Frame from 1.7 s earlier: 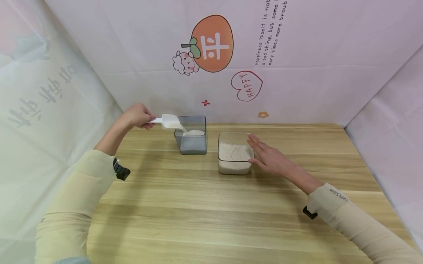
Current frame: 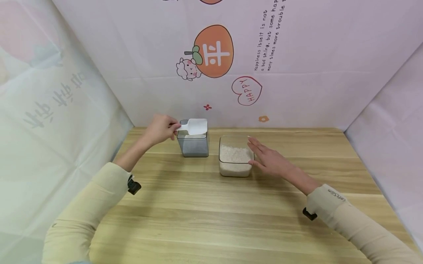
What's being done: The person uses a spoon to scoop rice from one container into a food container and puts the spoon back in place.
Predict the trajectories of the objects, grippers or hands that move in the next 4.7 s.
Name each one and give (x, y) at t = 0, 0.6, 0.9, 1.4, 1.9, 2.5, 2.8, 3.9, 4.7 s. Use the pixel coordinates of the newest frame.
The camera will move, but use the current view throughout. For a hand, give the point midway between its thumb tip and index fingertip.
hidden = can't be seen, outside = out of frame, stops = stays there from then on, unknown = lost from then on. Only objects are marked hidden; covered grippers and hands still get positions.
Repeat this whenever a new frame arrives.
white plastic scoop: (194, 127) (216, 137) (225, 140) (232, 148) (235, 153) (232, 153) (232, 153) (232, 151) (221, 142)
left hand: (185, 129) (210, 137) (219, 140) (228, 146) (238, 148) (231, 150) (230, 149) (221, 152) (211, 145)

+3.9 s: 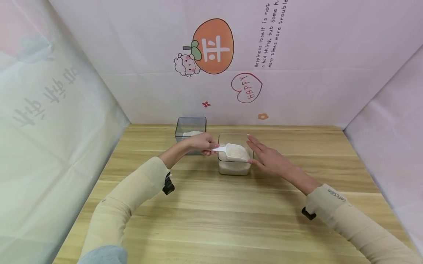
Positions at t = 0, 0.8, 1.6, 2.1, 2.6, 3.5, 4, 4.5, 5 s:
white plastic scoop: (231, 150) (220, 140) (193, 126) (186, 123) (188, 125) (186, 129) (183, 128) (181, 126) (184, 122)
left hand: (220, 151) (210, 144) (183, 130) (177, 127) (180, 127) (178, 129) (175, 127) (173, 126) (178, 123)

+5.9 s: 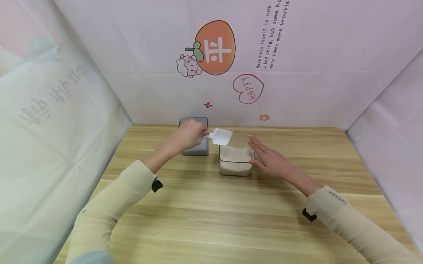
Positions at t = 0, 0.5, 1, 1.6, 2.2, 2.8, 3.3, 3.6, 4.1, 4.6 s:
white plastic scoop: (219, 136) (230, 146) (234, 151) (234, 153) (235, 151) (231, 148) (220, 138) (210, 131) (189, 122) (182, 122)
left hand: (212, 134) (226, 143) (238, 146) (235, 150) (227, 147) (221, 146) (209, 139) (199, 133) (180, 123) (174, 122)

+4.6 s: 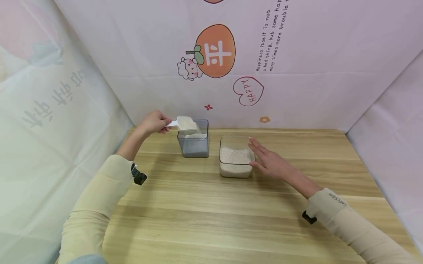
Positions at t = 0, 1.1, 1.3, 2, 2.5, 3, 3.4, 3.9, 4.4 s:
white plastic scoop: (183, 124) (180, 121) (183, 124) (191, 127) (212, 135) (230, 143) (239, 149) (238, 154) (236, 155)
left hand: (175, 124) (173, 126) (173, 126) (182, 129) (203, 134) (225, 142) (237, 145) (241, 150) (236, 153)

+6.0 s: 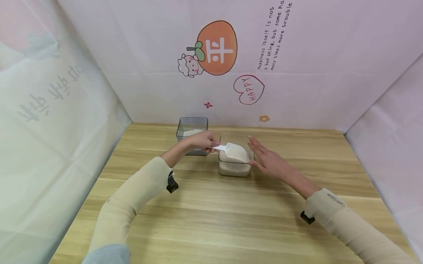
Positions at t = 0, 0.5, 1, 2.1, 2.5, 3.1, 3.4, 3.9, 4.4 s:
white plastic scoop: (232, 150) (226, 147) (211, 137) (175, 126) (173, 124) (170, 123) (171, 123) (174, 123) (179, 122)
left hand: (222, 149) (216, 150) (199, 142) (166, 128) (164, 126) (162, 125) (164, 125) (168, 127) (172, 125)

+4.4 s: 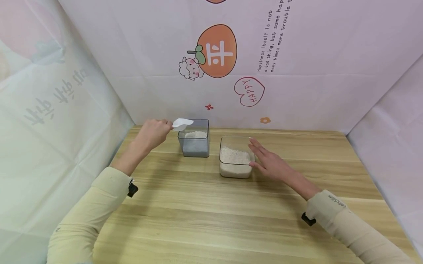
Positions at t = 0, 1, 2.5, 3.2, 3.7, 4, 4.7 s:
white plastic scoop: (180, 124) (215, 136) hidden (225, 157) (231, 156) (232, 155) (223, 146)
left hand: (173, 127) (207, 137) (233, 152) (224, 155) (222, 158) (222, 157) (213, 149)

